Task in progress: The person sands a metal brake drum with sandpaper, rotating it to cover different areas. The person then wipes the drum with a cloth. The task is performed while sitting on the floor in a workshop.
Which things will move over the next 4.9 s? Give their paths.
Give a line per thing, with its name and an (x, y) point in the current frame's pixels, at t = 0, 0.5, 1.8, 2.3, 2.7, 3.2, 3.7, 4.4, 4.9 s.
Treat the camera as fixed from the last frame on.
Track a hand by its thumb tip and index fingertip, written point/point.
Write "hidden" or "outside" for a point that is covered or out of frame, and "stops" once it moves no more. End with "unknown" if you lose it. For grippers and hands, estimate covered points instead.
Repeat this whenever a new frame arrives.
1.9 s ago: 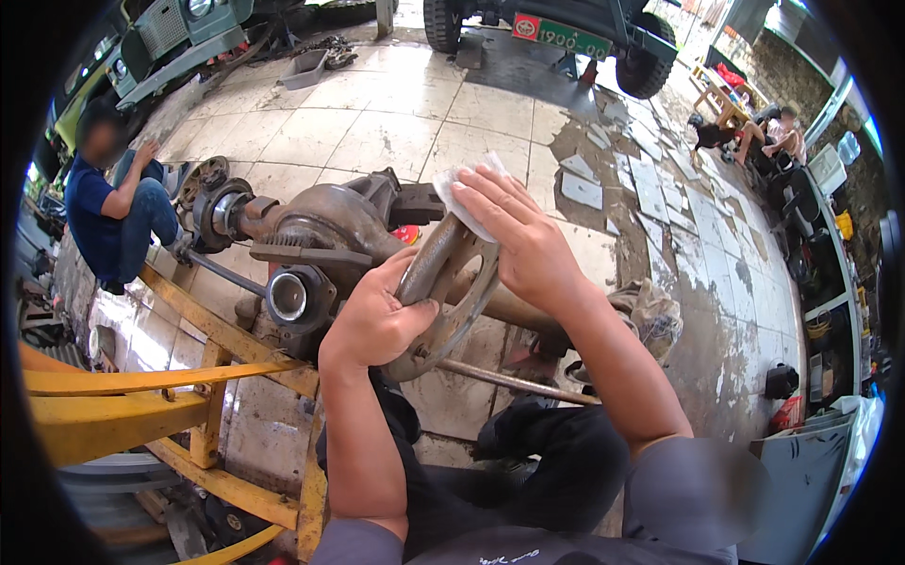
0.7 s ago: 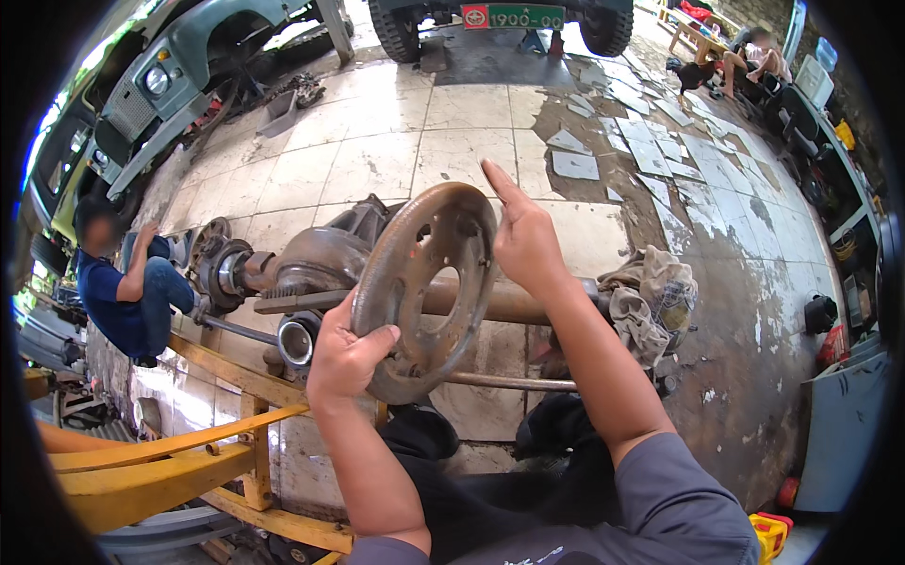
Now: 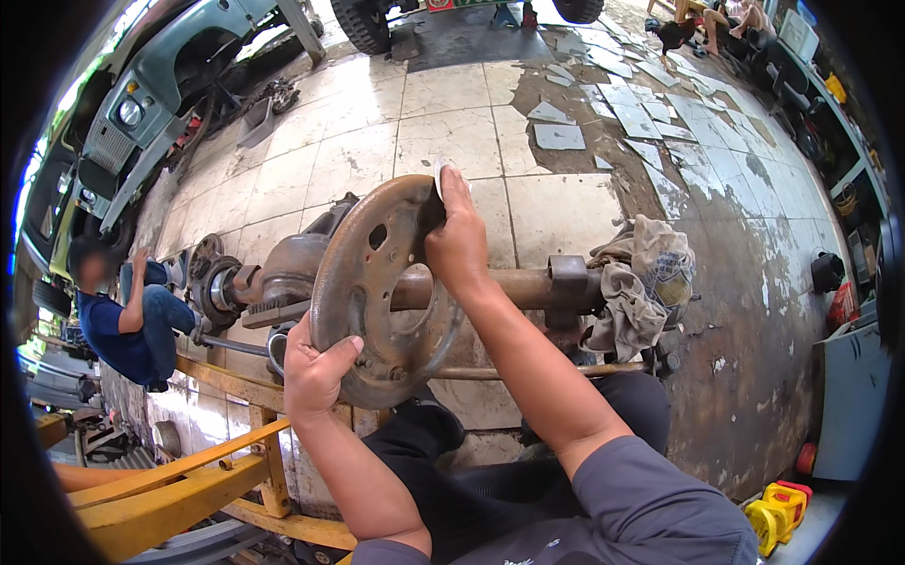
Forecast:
round metal brake drum plate: (389, 290) (390, 290) (390, 290) (383, 303) (382, 299) (377, 305) (378, 309) (385, 300) (385, 300)
red sandpaper with white back: (438, 191) (452, 202) (447, 194) (323, 224) (294, 279) (263, 296) (281, 335) (459, 227) (533, 291)
left hand: (356, 339)/(352, 300) (355, 342)/(350, 301) (353, 336)/(348, 292) (373, 336)/(367, 282) (379, 332)/(375, 277) (385, 333)/(380, 277) (380, 329)/(375, 273) (368, 326)/(362, 282) (357, 329)/(354, 284)
right hand: (448, 220)/(449, 166) (446, 233)/(445, 176) (460, 218)/(442, 166) (395, 240)/(354, 184) (410, 252)/(368, 202) (421, 251)/(363, 197) (413, 269)/(360, 231) (527, 202)/(525, 161) (571, 273)/(556, 244)

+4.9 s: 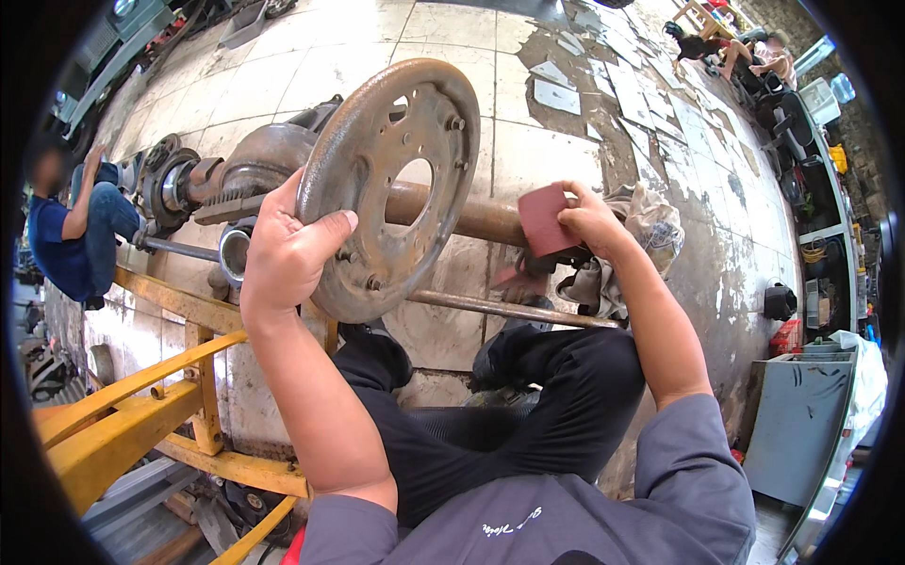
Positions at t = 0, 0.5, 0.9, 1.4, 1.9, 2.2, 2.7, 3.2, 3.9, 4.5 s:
round metal brake drum plate: (393, 189) (389, 193) (392, 188) (392, 190) (396, 189) (394, 189) (372, 265) (392, 191) (381, 195) (393, 187)
red sandpaper with white back: (546, 219) (486, 270) (482, 210) stops
dirty grey printed cloth: (648, 233) (648, 233) (648, 233) (648, 233) (631, 249) (633, 203) (316, 106) (460, 186) (494, 184) (608, 176)
left hand: (352, 218)/(356, 166) (351, 210)/(357, 160) (357, 217)/(359, 162) (355, 217)/(360, 166) (354, 216)/(361, 164) (358, 218)/(367, 167) (356, 219)/(365, 183) (365, 228)/(372, 174) (340, 234)/(350, 184) (339, 217)/(351, 165)
right hand: (562, 219)/(552, 188) (504, 260)/(481, 239) (504, 210)/(504, 183) (524, 191)/(531, 168) (673, 190)/(681, 193) (716, 119)/(703, 115) (314, 150)/(284, 130) (466, 55)/(444, 59) (455, 75)/(454, 65) (703, 84)/(672, 80)

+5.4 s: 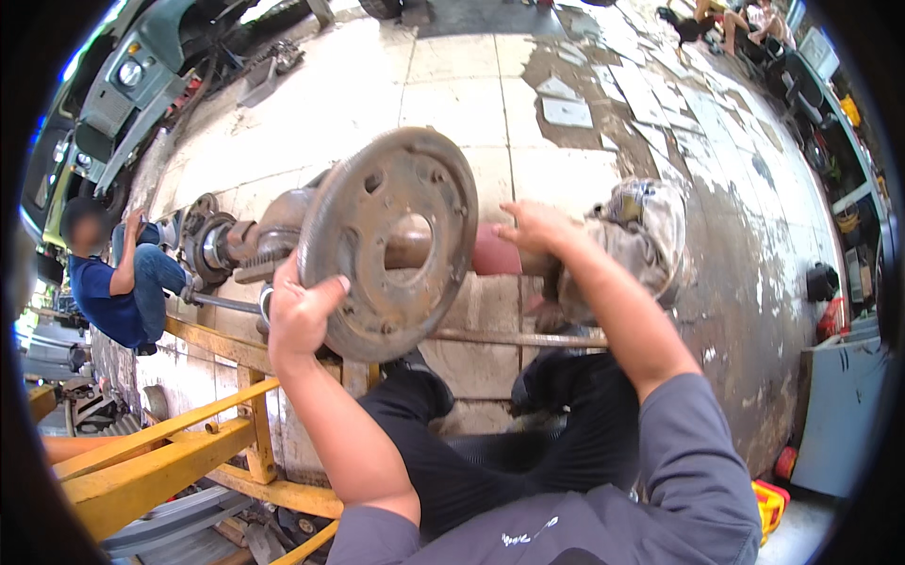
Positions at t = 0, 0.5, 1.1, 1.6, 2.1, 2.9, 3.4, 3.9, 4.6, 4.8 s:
round metal brake drum plate: (392, 243) (403, 244) (427, 252) (435, 250) (429, 254) (417, 252) (406, 252) stops
red sandpaper with white back: (495, 250) (495, 250) (538, 126) (482, 138) (462, 137) (464, 129) (400, 158) (405, 115) (428, 127) (396, 148)
left hand: (343, 282)/(340, 238) (370, 304)/(370, 245) (400, 310)/(409, 251) (405, 314)/(413, 253) (400, 316)/(416, 259) (399, 297)/(410, 229) (389, 291)/(398, 223) (384, 287)/(391, 222) stops
right hand: (496, 229)/(506, 206) (502, 233)/(502, 213) (553, 133)/(551, 122) (505, 177)/(471, 128) (514, 175)/(452, 119) (541, 159)/(482, 114) (496, 152)/(418, 110) (497, 143)/(417, 100) (514, 137)/(451, 115) (488, 145)/(420, 112)

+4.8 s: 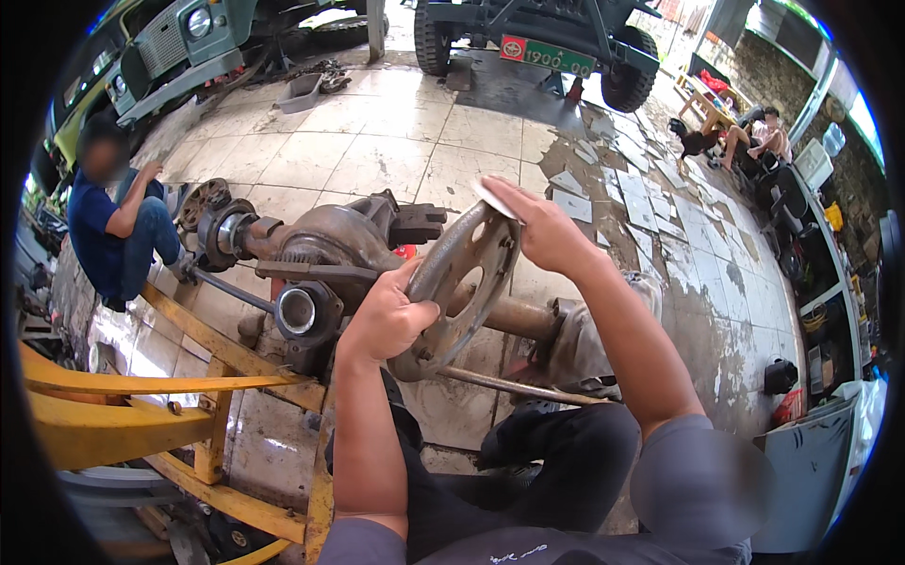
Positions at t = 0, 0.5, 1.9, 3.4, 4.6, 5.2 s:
red sandpaper with white back: (495, 201) (524, 201) (522, 204) (467, 206) (527, 247) (533, 278)
left hand: (437, 310)/(454, 261) (431, 309)/(449, 260) (434, 304)/(448, 263) (431, 305)/(444, 263) (422, 298)/(434, 260) (417, 297)/(425, 259)
right hand: (540, 219)/(496, 177) (556, 232)/(522, 185) (553, 237)/(519, 192) (506, 221)/(455, 172) (547, 262)/(518, 222) (537, 295)/(527, 263)

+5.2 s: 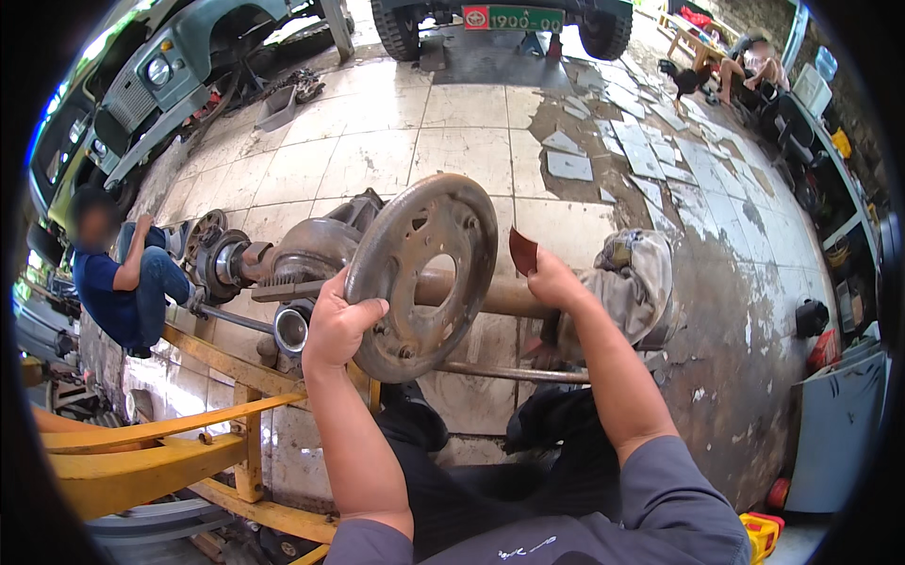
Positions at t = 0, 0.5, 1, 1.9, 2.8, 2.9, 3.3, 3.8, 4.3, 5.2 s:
round metal brake drum plate: (423, 277) (426, 275) (449, 283) (449, 288) (462, 286) (454, 292) (466, 288) (451, 292) (444, 286) (450, 289)
red sandpaper with white back: (522, 253) (574, 235) (571, 229) (519, 220) (521, 214) (507, 215) (525, 213) (502, 227) (494, 218) (501, 227)
left hand: (383, 304)/(387, 262) (382, 272)/(366, 234) (397, 291)/(396, 251) (394, 316)/(398, 283) (404, 323)/(408, 290) (409, 327)/(413, 297) (409, 326)/(413, 294) (405, 325)/(408, 291) (402, 309)/(407, 277) (407, 318)/(410, 283)
right hand: (529, 270)/(513, 238) (572, 240)/(563, 223) (570, 234)/(561, 221) (530, 255)/(520, 198) (545, 261)/(512, 208) (538, 245)/(508, 185) (543, 250)/(513, 193) (523, 249)/(503, 194) (531, 249)/(491, 187) (527, 249)/(497, 195)

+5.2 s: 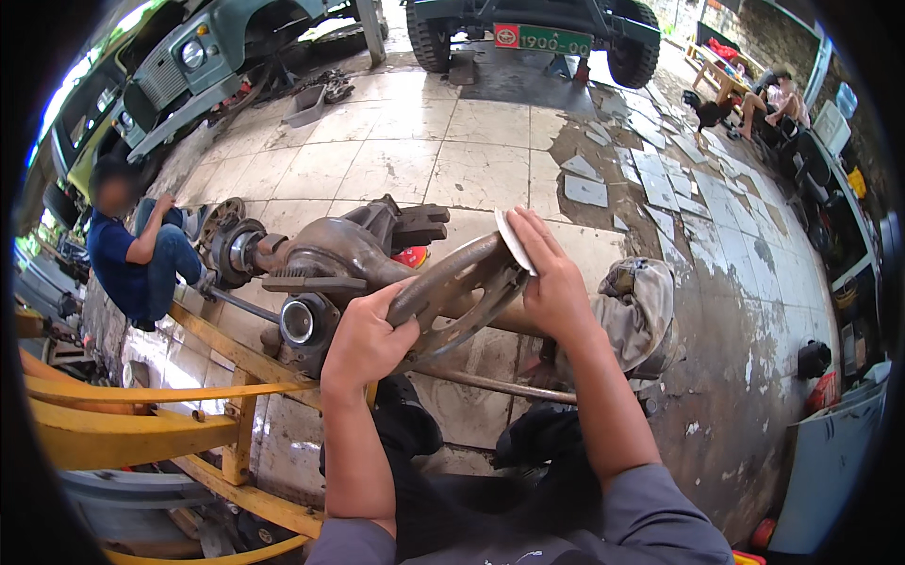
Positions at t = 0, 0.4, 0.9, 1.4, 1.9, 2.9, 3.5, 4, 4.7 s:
round metal brake drum plate: (460, 297) (468, 294) (459, 296) (453, 294) (463, 290) (456, 290) (460, 291) (457, 287) (438, 294)
red sandpaper with white back: (515, 243) (532, 224) (516, 241) (501, 237) (527, 223) (524, 235) (540, 241) (535, 233) (495, 245)
left hand: (414, 320)/(422, 287) (415, 314)/(423, 280) (413, 316)/(418, 283) (412, 314)/(415, 282) (407, 307)/(414, 273) (400, 309)/(406, 285) (402, 305)/(406, 276) (399, 307)/(402, 280) (394, 308)/(398, 283)
right hand: (538, 267)/(515, 212) (546, 265)/(530, 208) (544, 268)/(514, 208) (542, 263)/(508, 209) (556, 264)/(527, 208) (546, 269)/(529, 213) (543, 268)/(534, 214) (538, 272)/(533, 216) (515, 277)/(524, 213)

